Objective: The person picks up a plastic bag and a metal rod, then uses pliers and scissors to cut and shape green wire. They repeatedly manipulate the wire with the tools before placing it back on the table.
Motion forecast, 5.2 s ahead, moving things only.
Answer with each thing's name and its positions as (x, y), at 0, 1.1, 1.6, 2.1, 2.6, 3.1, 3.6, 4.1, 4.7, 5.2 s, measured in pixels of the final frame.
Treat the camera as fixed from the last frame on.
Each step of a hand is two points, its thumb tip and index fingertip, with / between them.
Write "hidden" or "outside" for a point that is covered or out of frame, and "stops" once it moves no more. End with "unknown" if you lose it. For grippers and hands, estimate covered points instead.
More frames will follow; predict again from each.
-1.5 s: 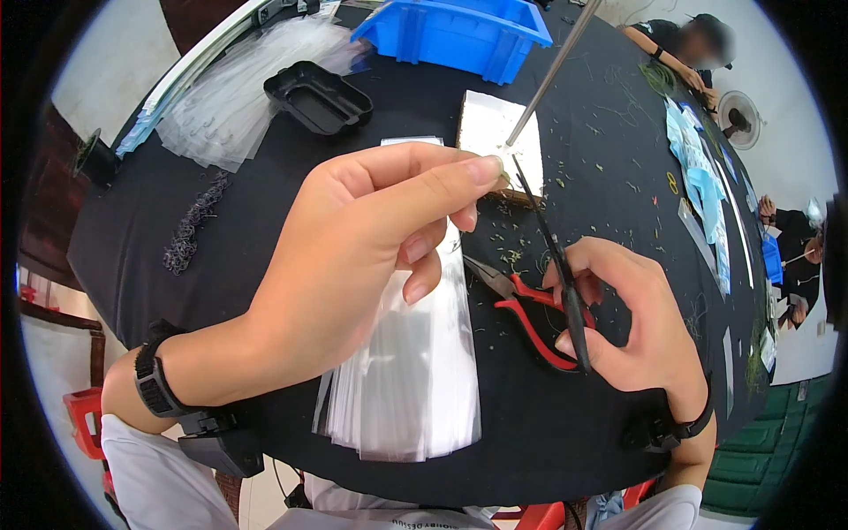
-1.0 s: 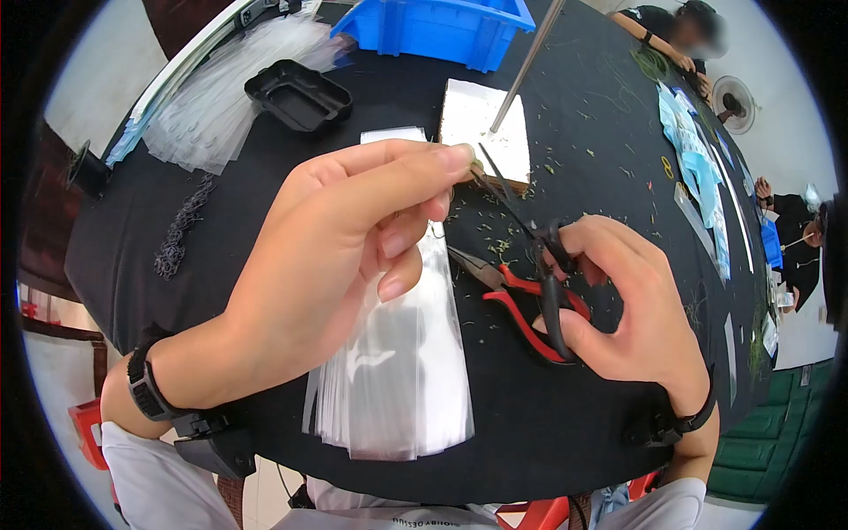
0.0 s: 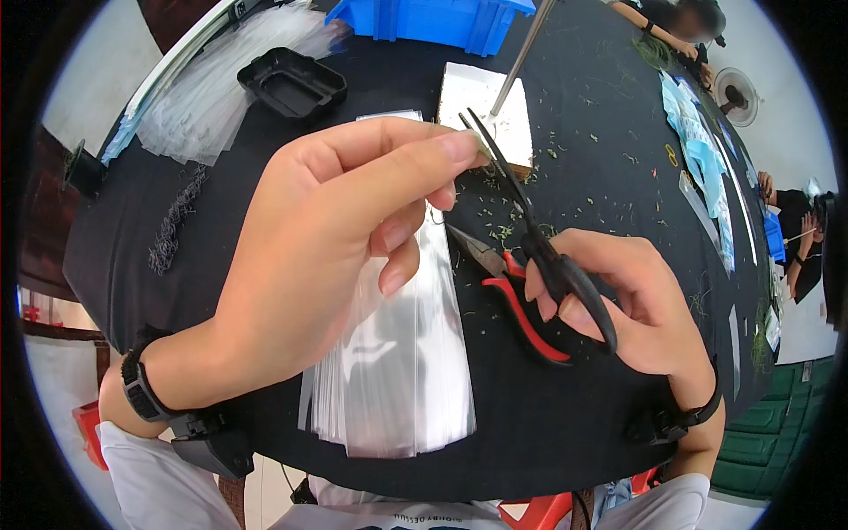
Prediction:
black scissors: (537, 236) (535, 238) (553, 208) (569, 171) stops
thin green wire with hook: (480, 152) (472, 151) (476, 154) (504, 246) (482, 283) (507, 242) (565, 212) (603, 251) (661, 224) (691, 180)
left hand: (458, 124)/(461, 173) (454, 121)/(453, 170) (461, 130)/(462, 166) (486, 193)/(459, 255) (499, 243)/(475, 306) (450, 128)/(469, 209) (464, 134)/(437, 159) (545, 264)/(562, 202) (559, 369)/(570, 319) (563, 286)/(525, 346)
right hand: (557, 306)/(535, 279) (549, 311)/(547, 289) (564, 273)/(564, 271) (577, 239)/(559, 203) (510, 310)/(478, 301) (534, 316)/(493, 323) (618, 242)/(611, 242) (637, 256)/(635, 242) (764, 180)/(732, 163) (792, 137)/(767, 111)

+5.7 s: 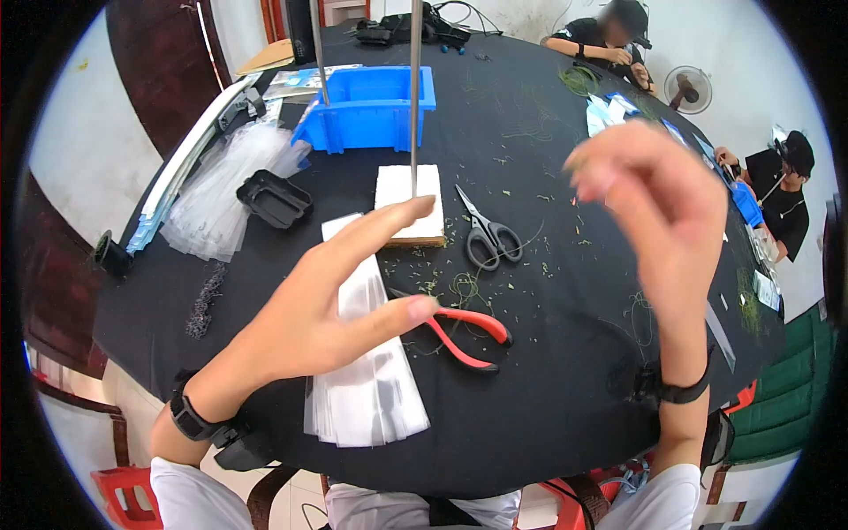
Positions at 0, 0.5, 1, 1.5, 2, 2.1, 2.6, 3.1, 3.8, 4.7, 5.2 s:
red-handled pliers: (450, 326) (450, 326) (450, 326) (450, 326) (450, 326) (450, 326) (450, 326) (436, 301) (484, 210) (467, 234) (470, 232)
thin green wire with hook: (530, 238) (493, 241) (474, 256) (448, 265) (452, 271) (454, 269) (453, 267) (417, 230) (406, 216) (411, 221) (414, 225)
left hand: (434, 319)/(432, 217) (375, 161)/(447, 186) (456, 266)/(479, 283) (435, 271)/(456, 290) (436, 282)/(454, 300) (437, 281)/(454, 301) (436, 271)/(443, 280) (403, 233)/(414, 238) (383, 224)/(390, 218) (394, 231)/(398, 223) (397, 238)/(399, 229)
right hand: (598, 180)/(586, 166) (526, 244)/(526, 232) (496, 252)/(490, 239) (468, 270)/(460, 242) (473, 275)/(469, 248) (477, 273)/(470, 245) (475, 268)/(474, 244) (459, 347)/(471, 317) (494, 266)/(487, 235) (473, 284)/(477, 260) (473, 278)/(476, 277)

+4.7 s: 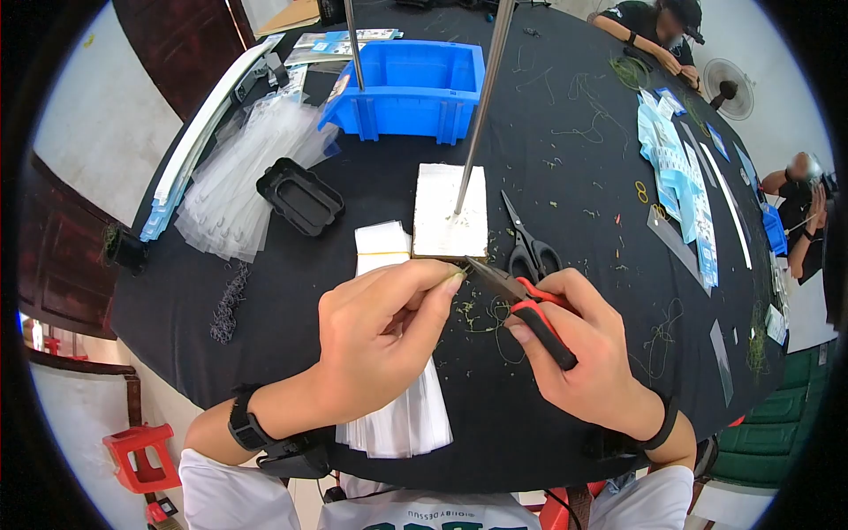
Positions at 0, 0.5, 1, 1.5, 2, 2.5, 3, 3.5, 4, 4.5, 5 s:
red-handled pliers: (525, 303) (527, 299) (553, 295) (541, 314) (510, 317) stops
thin green wire with hook: (464, 272) (465, 272) (506, 328) (503, 330) (462, 274) (465, 286) stops
left hand: (444, 283)/(449, 271) (446, 285)/(449, 275) (476, 334)/(496, 323) (484, 333)/(486, 327) (444, 279)/(450, 273) (451, 291)/(453, 288) (453, 292)/(456, 291) (453, 295)/(453, 294) (453, 292)/(452, 293) (456, 293)/(455, 290) (450, 290)/(449, 291)
right hand: (516, 334)/(525, 312) (518, 329)/(520, 324) (519, 335)/(525, 309) (527, 331)/(532, 312) (506, 348)/(491, 317) (500, 354)/(507, 345) (496, 351)/(498, 343) (500, 342)/(500, 335) (497, 345)/(497, 338) (507, 333)/(494, 347) (502, 342)/(505, 339)

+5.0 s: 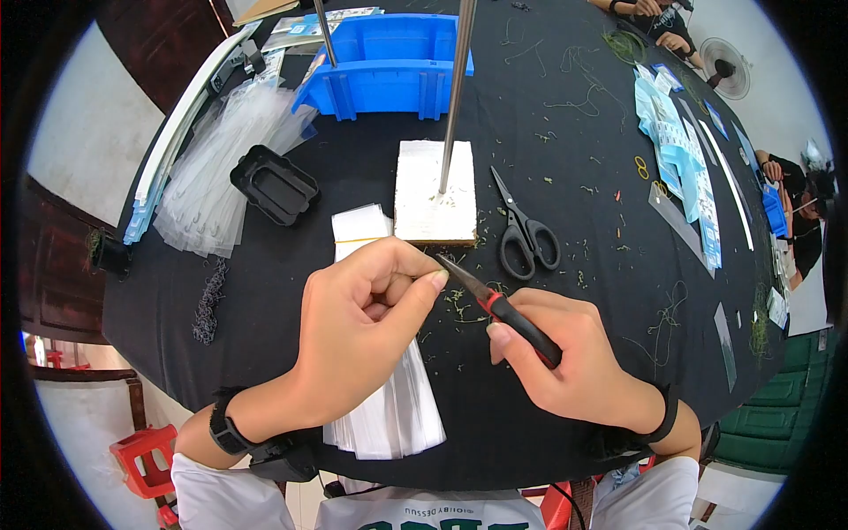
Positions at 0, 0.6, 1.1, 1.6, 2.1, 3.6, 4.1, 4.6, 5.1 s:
red-handled pliers: (497, 305) (498, 301) (500, 281) (501, 287) (517, 292) (545, 266) (553, 311) (532, 308) (487, 302)
thin green wire with hook: (447, 273) (452, 269) (437, 248) (442, 260) (456, 267) (491, 313) (499, 329) (490, 327) (447, 260)
left hand: (432, 280)/(431, 281) (437, 275)/(438, 270) (419, 252)/(428, 253) (428, 264)/(436, 265) (441, 269)/(445, 270) (464, 319)/(472, 313) (473, 339)/(486, 319) (471, 336)/(472, 329) (429, 271)/(430, 266)
right hand: (493, 337)/(497, 331) (495, 330)/(499, 338) (492, 328)/(504, 288) (490, 326)/(509, 299) (496, 329)/(520, 306) (510, 323)/(511, 295) (520, 341)/(531, 313) (505, 338)/(513, 310) (489, 329)/(504, 313)

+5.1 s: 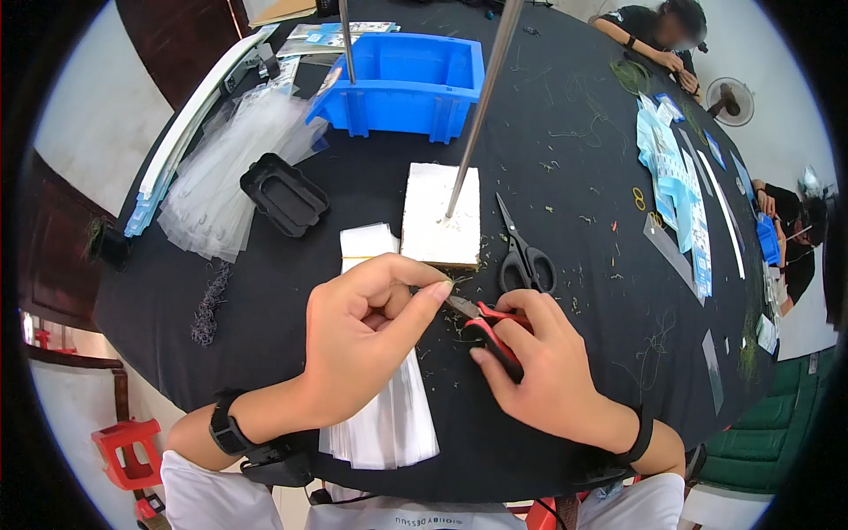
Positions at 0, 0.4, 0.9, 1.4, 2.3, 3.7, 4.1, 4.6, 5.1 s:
black scissors: (521, 249) (520, 250) (545, 247) (513, 313) (502, 325) (514, 256) (525, 257) stops
thin green wire with hook: (454, 284) (479, 312) (470, 300) (452, 280) (455, 284) (463, 290) (479, 320) (550, 253) (513, 135)
left hand: (438, 293)/(439, 288) (456, 316)/(456, 311) (449, 305)/(453, 303) (435, 280)/(437, 285) (439, 283)/(440, 285) (442, 291)/(446, 283) (454, 311)/(464, 313) (351, 306)/(396, 337) (471, 331)/(491, 345)
right hand: (487, 349)/(503, 335) (526, 292)/(548, 273) (540, 294)/(546, 266) (516, 376)/(519, 319) (508, 372)/(507, 350) (541, 291)/(550, 266) (499, 332)/(500, 323) (621, 147)/(596, 149) outside

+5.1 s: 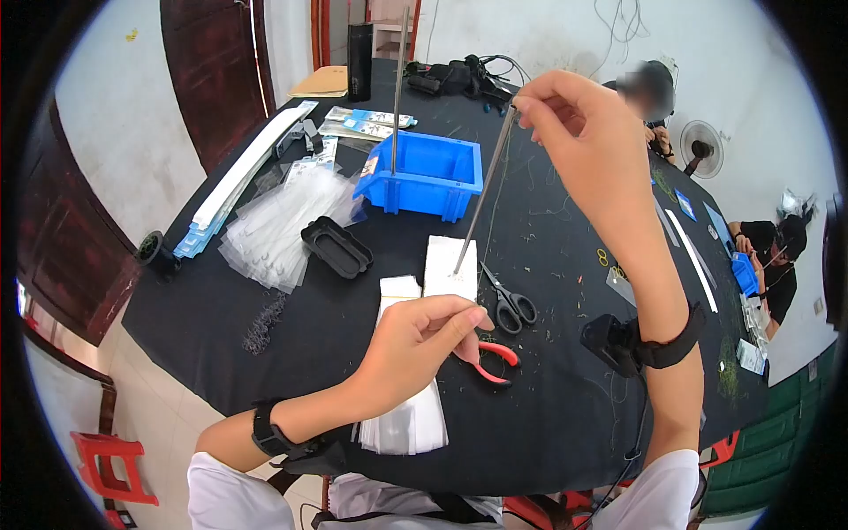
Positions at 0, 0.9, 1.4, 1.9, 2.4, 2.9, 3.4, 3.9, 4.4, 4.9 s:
thin green wire with hook: (493, 219) (494, 319) (497, 289) (525, 213) (523, 204) (520, 200) (527, 200) (548, 206) (551, 224) (524, 163)
left hand: (476, 311)/(487, 328) (499, 348)/(502, 342) (490, 334)/(495, 333) (494, 292)/(508, 290) (488, 285)/(505, 285) (487, 284)/(501, 283) (477, 268)/(484, 265) (510, 223)/(515, 181) (521, 209)/(541, 200) (506, 162)/(500, 148)
right hand: (531, 101)/(530, 103) (477, 311)/(469, 327) (518, 251)/(509, 249) (547, 125)/(539, 109) (538, 103)/(523, 95) (528, 110)/(514, 106) (553, 130)/(537, 117) (566, 195)/(540, 180) (569, 207)/(532, 197) (544, 164)/(531, 162)

